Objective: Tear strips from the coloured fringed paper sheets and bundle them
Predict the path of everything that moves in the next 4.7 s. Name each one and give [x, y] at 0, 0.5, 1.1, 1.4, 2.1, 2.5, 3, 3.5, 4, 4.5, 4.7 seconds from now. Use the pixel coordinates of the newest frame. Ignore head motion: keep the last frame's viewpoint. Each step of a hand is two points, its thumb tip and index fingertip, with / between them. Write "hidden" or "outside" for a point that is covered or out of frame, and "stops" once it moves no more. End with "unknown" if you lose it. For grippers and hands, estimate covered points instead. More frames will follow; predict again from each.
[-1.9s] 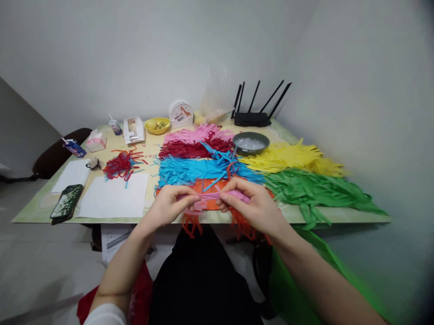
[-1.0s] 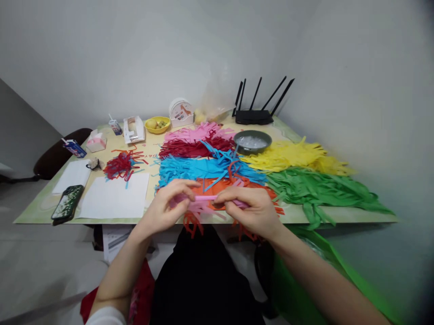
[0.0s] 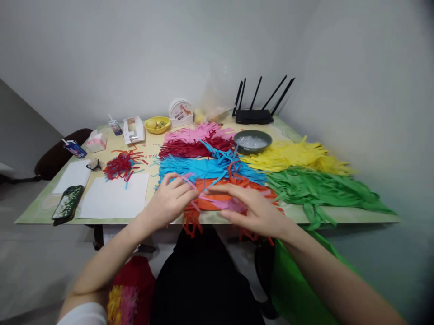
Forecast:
pink fringed paper sheet: [212, 200] [210, 204] [203, 186] [206, 188] [189, 184] [197, 183] [197, 190] [193, 213] [189, 215] [186, 213] [185, 213]
left hand: [196, 199]/[202, 199] [196, 187]/[203, 184] [210, 166]/[207, 178] [217, 162]/[210, 177] [195, 149]/[195, 154] [199, 149]/[199, 156] [194, 176]/[195, 174] [183, 193]/[180, 187] [174, 193]/[173, 190] [175, 189]/[177, 194] [169, 189]/[172, 194]
right hand: [217, 210]/[203, 196] [201, 194]/[197, 196] [212, 166]/[206, 166] [216, 164]/[214, 167] unknown

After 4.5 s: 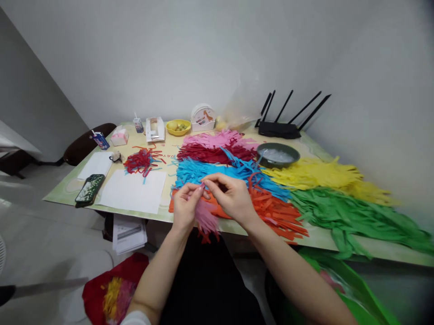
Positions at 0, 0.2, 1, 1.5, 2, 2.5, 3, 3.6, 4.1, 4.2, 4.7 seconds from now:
pink fringed paper sheet: [205, 214] [204, 214] [123, 169] [135, 167] stops
yellow fringed paper sheet: hidden hidden hidden [334, 162] [368, 138] [277, 156] [220, 167] [216, 178] [219, 184] [218, 183] [219, 171]
left hand: [204, 187]/[203, 192] [197, 186]/[197, 192] [161, 159]/[160, 160] [322, 175]/[316, 178] [333, 142]/[335, 142] [269, 165]/[268, 165] [214, 177]/[214, 172] [212, 179]/[213, 176] [208, 177]/[211, 176] [207, 177]/[209, 176] [193, 172]/[200, 167]
right hand: [205, 182]/[201, 186] [205, 180]/[201, 181] [289, 202]/[280, 200] [327, 171]/[334, 164] [391, 136]/[376, 138] [275, 162]/[275, 163] [215, 174]/[222, 177] [218, 176]/[214, 178] [221, 176]/[220, 176] [218, 177]/[218, 175] [233, 163]/[224, 161]

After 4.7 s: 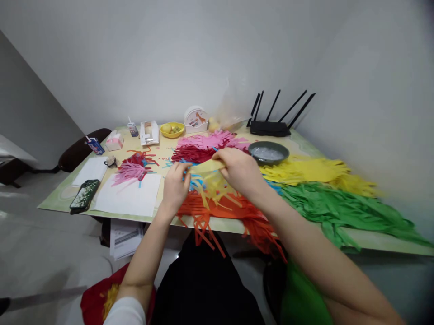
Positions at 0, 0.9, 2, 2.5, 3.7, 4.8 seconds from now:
yellow fringed paper sheet: [208, 172] [215, 155] [219, 178] [233, 187] [229, 183] [232, 172]
left hand: [185, 174]/[191, 169] [195, 169]/[189, 151] [194, 187]/[201, 184] [214, 187]/[206, 193] [222, 187]/[212, 190] [201, 188]/[208, 169]
right hand: [221, 164]/[212, 162] [231, 147]/[225, 147] [263, 178]/[240, 186] [247, 203]/[227, 174] [241, 185]/[245, 188] [264, 172]/[246, 173]

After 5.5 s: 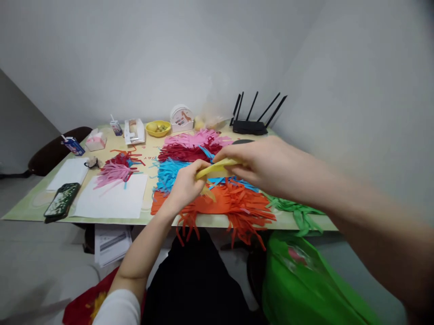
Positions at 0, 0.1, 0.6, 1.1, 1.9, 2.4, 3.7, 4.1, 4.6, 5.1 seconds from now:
yellow fringed paper sheet: [214, 170] [215, 166] [211, 170] [206, 180] [206, 181] [204, 184] [208, 198] [212, 197] [212, 197] [198, 157]
left hand: [201, 179]/[212, 170] [198, 178]/[208, 174] [201, 176]/[206, 174] [187, 185]/[194, 192] [193, 180]/[186, 181] [189, 185]/[190, 190] [189, 198]/[199, 207] [204, 197]/[206, 199] [193, 186]/[202, 184] [198, 153]/[201, 150]
right hand: [232, 164]/[219, 168] [234, 162]/[222, 165] [226, 170]/[217, 170] [225, 180]/[227, 185] [222, 182]/[217, 181] [222, 186]/[219, 191] [228, 199]/[222, 206] [226, 205]/[217, 208] [202, 189]/[200, 196] [197, 154]/[194, 153]

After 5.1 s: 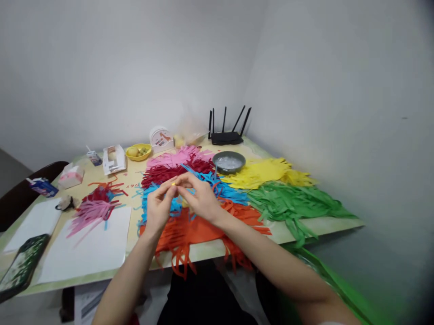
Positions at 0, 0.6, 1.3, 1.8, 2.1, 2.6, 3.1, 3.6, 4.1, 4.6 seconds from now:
yellow fringed paper sheet: [178, 191] [164, 198] [178, 208] [182, 238] [184, 241] [194, 261] [193, 273] [168, 279] [81, 234] [91, 219]
left hand: [177, 187]/[180, 181] [163, 175]/[165, 176] [177, 193]/[177, 195] [175, 220]/[179, 221] [179, 235]/[182, 235] [183, 248]/[182, 244] [182, 255]/[178, 255] [147, 263]/[150, 257] [106, 214]/[109, 213] [225, 189]/[225, 186]
right hand: [176, 189]/[173, 187] [219, 158]/[223, 156] [179, 194]/[176, 191] [178, 217]/[175, 215] [185, 234]/[178, 229] [185, 246]/[185, 244] [183, 249]/[185, 250] [167, 252]/[166, 247] [194, 257]/[192, 249] [334, 218]/[324, 215]

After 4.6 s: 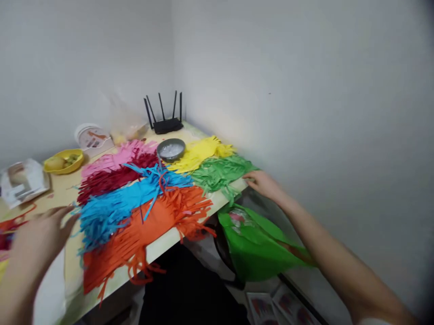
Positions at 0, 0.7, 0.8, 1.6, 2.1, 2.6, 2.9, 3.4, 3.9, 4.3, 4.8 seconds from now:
green fringed paper sheet: hidden [232, 168] [233, 169] [232, 169] [187, 152] [111, 211] [100, 242] [106, 236] [103, 257] [97, 264] [103, 266]
left hand: [166, 184]/[167, 181] [235, 179]/[229, 177] [236, 177]/[229, 177] [228, 170]/[229, 171] [163, 144]/[164, 145] [94, 228]/[97, 226] [64, 264]/[73, 255] [95, 252]/[101, 257] [63, 294]/[79, 282] [74, 291]/[79, 275] [84, 281]/[74, 288]
right hand: [247, 179]/[242, 179] [241, 174]/[238, 173] [241, 174]/[239, 173] [242, 176]/[234, 172] [238, 181]/[227, 178] [138, 223]/[127, 202] [115, 224]/[114, 224] [127, 227]/[118, 230] [144, 234]/[124, 256] [128, 251]/[124, 258] [119, 254]/[126, 252]

